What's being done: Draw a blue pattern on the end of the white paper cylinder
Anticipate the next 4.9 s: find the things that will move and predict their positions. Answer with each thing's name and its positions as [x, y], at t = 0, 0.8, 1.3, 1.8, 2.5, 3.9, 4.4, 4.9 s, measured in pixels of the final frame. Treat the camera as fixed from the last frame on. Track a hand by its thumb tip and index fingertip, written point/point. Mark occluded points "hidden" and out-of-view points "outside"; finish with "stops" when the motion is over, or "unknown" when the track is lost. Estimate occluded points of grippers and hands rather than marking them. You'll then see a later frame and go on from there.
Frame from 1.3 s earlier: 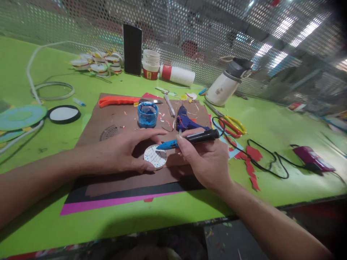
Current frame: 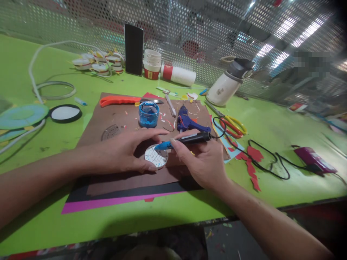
blue and black marker: [183, 141] [192, 139] [188, 142] [185, 142] [183, 144] [185, 142] [183, 148] [196, 140]
right hand: [167, 141]/[167, 148] [175, 132]/[180, 143] [170, 140]/[172, 145] [167, 140]/[168, 144] [164, 145]/[165, 148] [169, 141]/[170, 145] [164, 149]/[163, 150] [175, 132]/[179, 143]

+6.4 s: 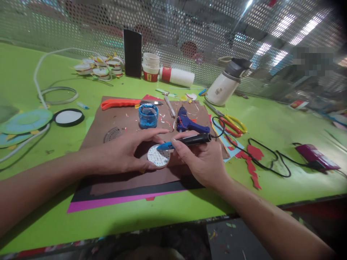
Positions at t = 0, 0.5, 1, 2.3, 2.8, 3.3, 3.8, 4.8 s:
right hand: [165, 142]/[168, 147] [168, 136]/[172, 147] [166, 137]/[173, 145] [167, 138]/[173, 150] [168, 135]/[174, 143] [168, 139]/[172, 145] [166, 140]/[171, 146] [172, 136]/[177, 149]

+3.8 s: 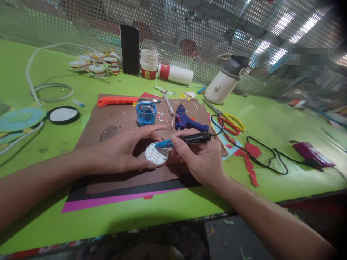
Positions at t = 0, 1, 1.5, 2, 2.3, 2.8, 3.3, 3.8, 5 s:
blue and black marker: [183, 141] [188, 141] [184, 140] [183, 140] [182, 139] [181, 138] [194, 133] [199, 131] [183, 138]
left hand: [157, 165]/[170, 127] [158, 167]/[169, 128] [158, 166]/[168, 128] [159, 165]/[167, 129] [160, 166]/[168, 128] [160, 167]/[168, 127] [161, 166]/[168, 129] [158, 165]/[165, 120] [159, 164]/[169, 127]
right hand: [164, 138]/[169, 144] [170, 134]/[175, 147] [163, 137]/[168, 145] [162, 137]/[169, 146] [155, 134]/[166, 147] [154, 130]/[176, 150] [174, 122]/[179, 130] [182, 132]/[185, 131] [154, 139]/[171, 142]

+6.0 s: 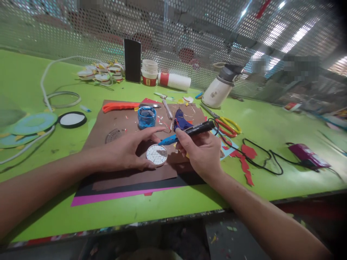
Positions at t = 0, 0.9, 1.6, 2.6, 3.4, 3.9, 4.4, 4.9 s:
blue and black marker: [187, 134] [179, 137] [178, 138] [181, 138] [179, 139] [186, 137] [183, 138] [179, 139]
left hand: [160, 166]/[168, 129] [158, 165]/[167, 129] [158, 165]/[167, 129] [158, 164]/[166, 136] [158, 163]/[168, 130] stops
right hand: [163, 130]/[177, 144] [153, 136]/[164, 144] [154, 138]/[162, 144] [158, 135]/[170, 139] [161, 139]/[168, 141] [166, 134]/[174, 140] [166, 134]/[172, 141] [162, 139]/[168, 142]

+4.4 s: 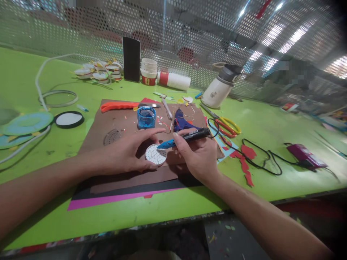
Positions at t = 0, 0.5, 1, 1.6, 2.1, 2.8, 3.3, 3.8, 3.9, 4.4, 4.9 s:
blue and black marker: [184, 139] [179, 140] [178, 144] [185, 140] [182, 141] [179, 144] [178, 144] [177, 142] [182, 138] [181, 140] [179, 141]
right hand: [167, 135]/[172, 142] [162, 140]/[168, 143] [162, 144]/[164, 144] [165, 139]/[173, 141] [160, 140]/[168, 142] [160, 145]/[165, 147] [159, 146]/[165, 149] [154, 138]/[164, 147] [158, 133]/[169, 143] [157, 136]/[170, 143] [157, 140]/[168, 144]

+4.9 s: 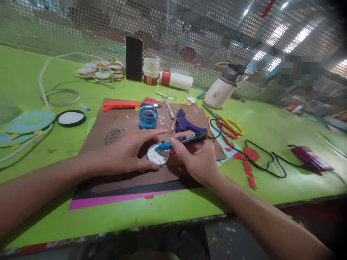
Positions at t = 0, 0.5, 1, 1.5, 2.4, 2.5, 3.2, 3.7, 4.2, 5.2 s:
blue and black marker: [182, 142] [181, 140] [192, 136] [189, 137] [182, 138] [182, 139] [182, 138] [185, 136] [183, 138] [186, 135]
right hand: [159, 140]/[170, 144] [157, 133]/[170, 149] [171, 120]/[184, 147] [166, 132]/[176, 136] [162, 141]/[170, 141] [163, 142]/[170, 141] [159, 138]/[169, 145] [160, 134]/[174, 142] [158, 137]/[169, 143] [163, 131]/[177, 144]

